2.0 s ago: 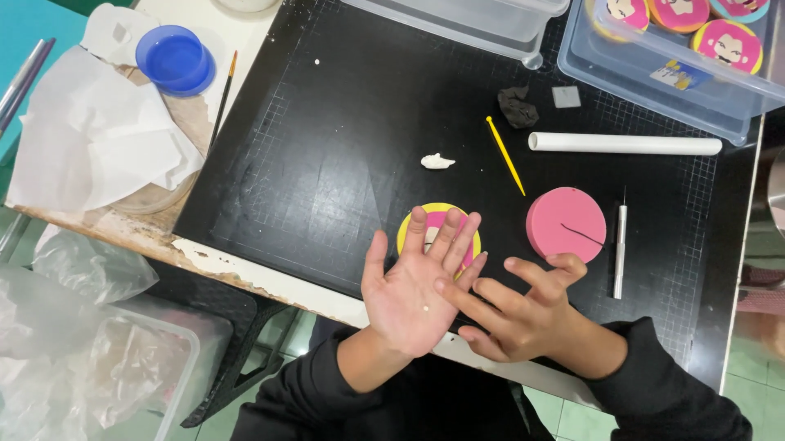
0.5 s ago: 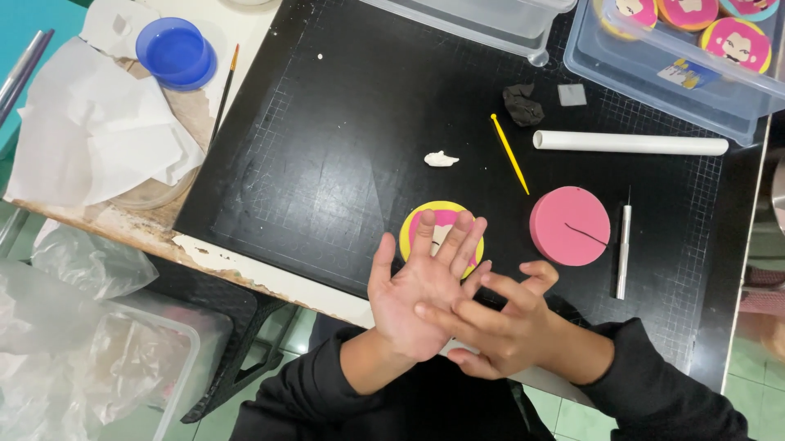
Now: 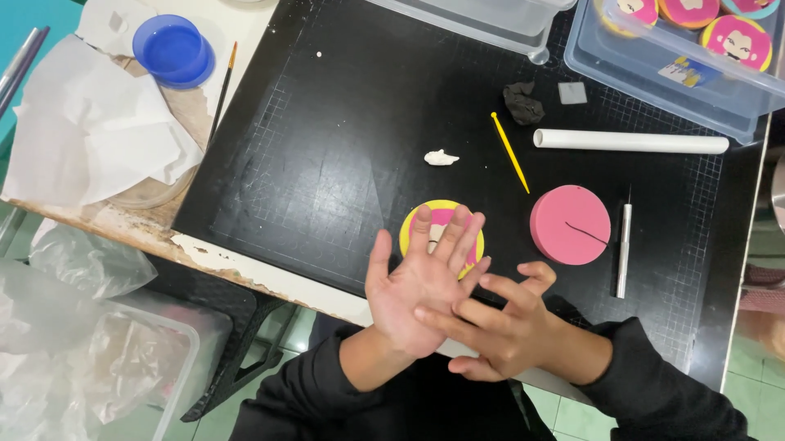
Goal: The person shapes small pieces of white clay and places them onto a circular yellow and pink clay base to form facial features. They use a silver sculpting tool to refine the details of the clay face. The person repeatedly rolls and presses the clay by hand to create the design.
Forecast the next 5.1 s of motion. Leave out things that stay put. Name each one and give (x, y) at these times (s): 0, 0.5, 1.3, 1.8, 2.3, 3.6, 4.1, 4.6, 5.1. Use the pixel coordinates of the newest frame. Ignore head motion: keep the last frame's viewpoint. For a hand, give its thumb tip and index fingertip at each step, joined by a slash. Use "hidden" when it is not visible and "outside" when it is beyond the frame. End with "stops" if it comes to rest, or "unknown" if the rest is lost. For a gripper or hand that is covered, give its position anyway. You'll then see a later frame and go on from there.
left hand: (384, 233)/(424, 212) (384, 233)/(424, 210) (382, 232)/(422, 209) (383, 231)/(424, 211) (403, 228)/(438, 215) (398, 255)/(410, 235) (394, 256)/(408, 237) stops
right hand: (458, 371)/(425, 316) (472, 350)/(434, 308) (475, 357)/(439, 311) (460, 347)/(434, 295) (442, 299)/(435, 294) (463, 273)/(441, 249) (464, 276)/(443, 250) (466, 285)/(461, 243) (461, 288)/(453, 241)

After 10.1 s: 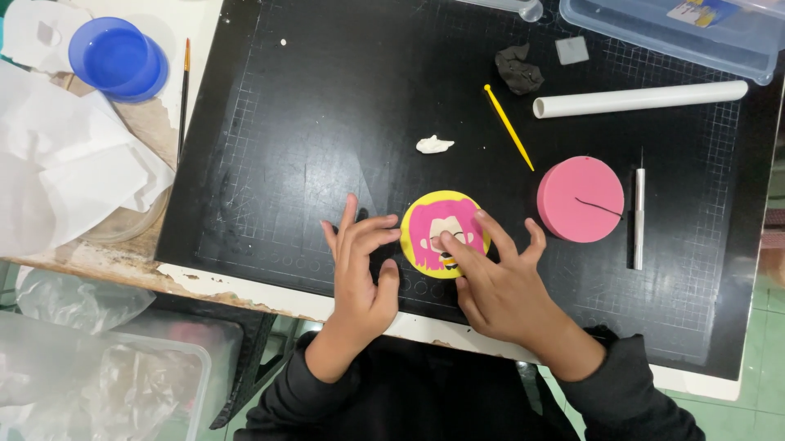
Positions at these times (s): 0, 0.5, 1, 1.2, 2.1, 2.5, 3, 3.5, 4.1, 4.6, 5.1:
left hand: (385, 261)/(400, 237) (384, 262)/(399, 238) (383, 261)/(400, 237) (384, 261)/(401, 237) (383, 261)/(399, 238) (383, 260)/(400, 237) (383, 260)/(399, 237) (382, 262)/(399, 237) (382, 261)/(399, 236) (385, 262)/(400, 236) (428, 179)/(429, 133)
right hand: (464, 280)/(444, 236) (466, 280)/(444, 236) (468, 281)/(445, 238) (466, 281)/(443, 239) (465, 277)/(447, 233) (464, 277)/(447, 231) (468, 278)/(449, 233) (464, 281)/(442, 239) (466, 280)/(446, 239) (462, 283)/(443, 243) (471, 162)/(464, 147)

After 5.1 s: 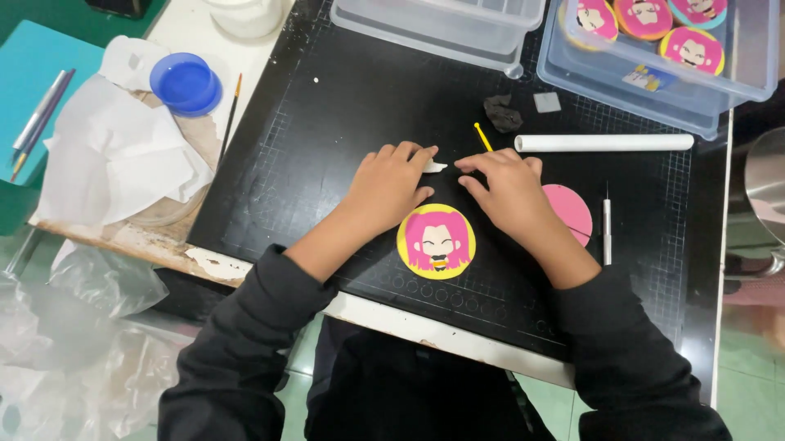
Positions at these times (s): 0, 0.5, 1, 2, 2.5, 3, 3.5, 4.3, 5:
lump of white clay: (432, 167) (439, 161) (446, 157) (446, 165) (426, 164) hidden hidden hidden (417, 182)
left hand: (428, 192)/(431, 155) (446, 173)/(446, 157) (452, 164)/(457, 160) (452, 170)/(455, 170) (443, 173)/(444, 163) (456, 156)/(461, 157) (453, 161)/(456, 160) (442, 164)/(447, 167) (406, 111)/(410, 112)
right hand: (464, 180)/(459, 168) (456, 165)/(452, 158) (461, 164)/(455, 148) (459, 169)/(454, 167) (472, 157)/(477, 153) (458, 158)/(454, 151) (456, 160)/(450, 151) (448, 166)/(449, 163) (422, 182)/(422, 173)

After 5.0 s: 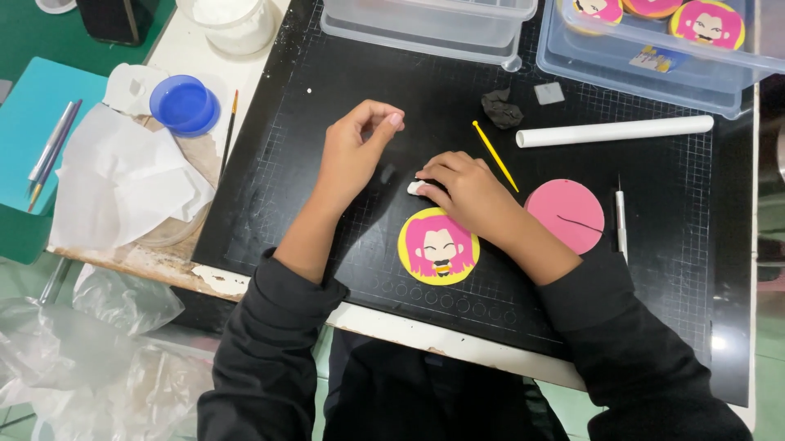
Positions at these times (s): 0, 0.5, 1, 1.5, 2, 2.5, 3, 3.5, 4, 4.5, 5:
silver craft knife: (621, 220) (621, 220) (621, 220) (625, 230) (680, 242) (548, 295) (505, 290) (508, 285) (501, 301) (498, 298) (497, 296)
left hand: (397, 117)/(402, 117) (408, 148)/(409, 138) (396, 215)/(392, 212) (380, 212)/(384, 195) (383, 229)/(392, 217) (390, 247)/(399, 233) (398, 248)/(404, 239) (440, 269)/(433, 268) (365, 221)/(357, 250) (372, 231)/(368, 235) (372, 232)/(374, 234)
right hand: (421, 187)/(421, 178) (428, 189)/(433, 182) (522, 166)/(517, 161) (625, 207)/(632, 203) (689, 217)/(674, 213) (538, 292)/(517, 269) (468, 271)/(460, 264) (480, 278)/(457, 277) (464, 275)/(465, 269) stops

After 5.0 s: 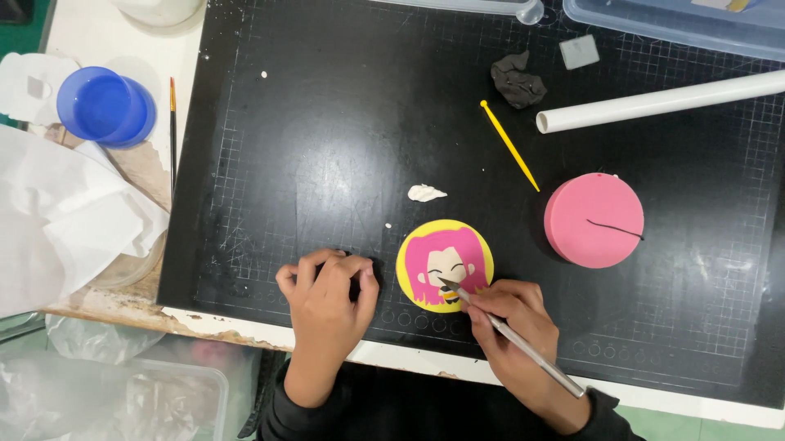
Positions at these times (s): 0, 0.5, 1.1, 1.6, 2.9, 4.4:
silver craft knife: (514, 338) (511, 335) (510, 336) (509, 337) (518, 348) (467, 329)
left hand: (361, 265)/(363, 268) (376, 268)/(394, 258) (396, 279)/(416, 274) (398, 279)/(420, 278) (422, 292)/(417, 278) (353, 270)/(346, 268)
right hand: (472, 311)/(471, 300) (467, 311)/(469, 295) (469, 309)/(468, 295) (466, 309)/(469, 297) (476, 325)/(469, 314) (452, 316)/(444, 309)

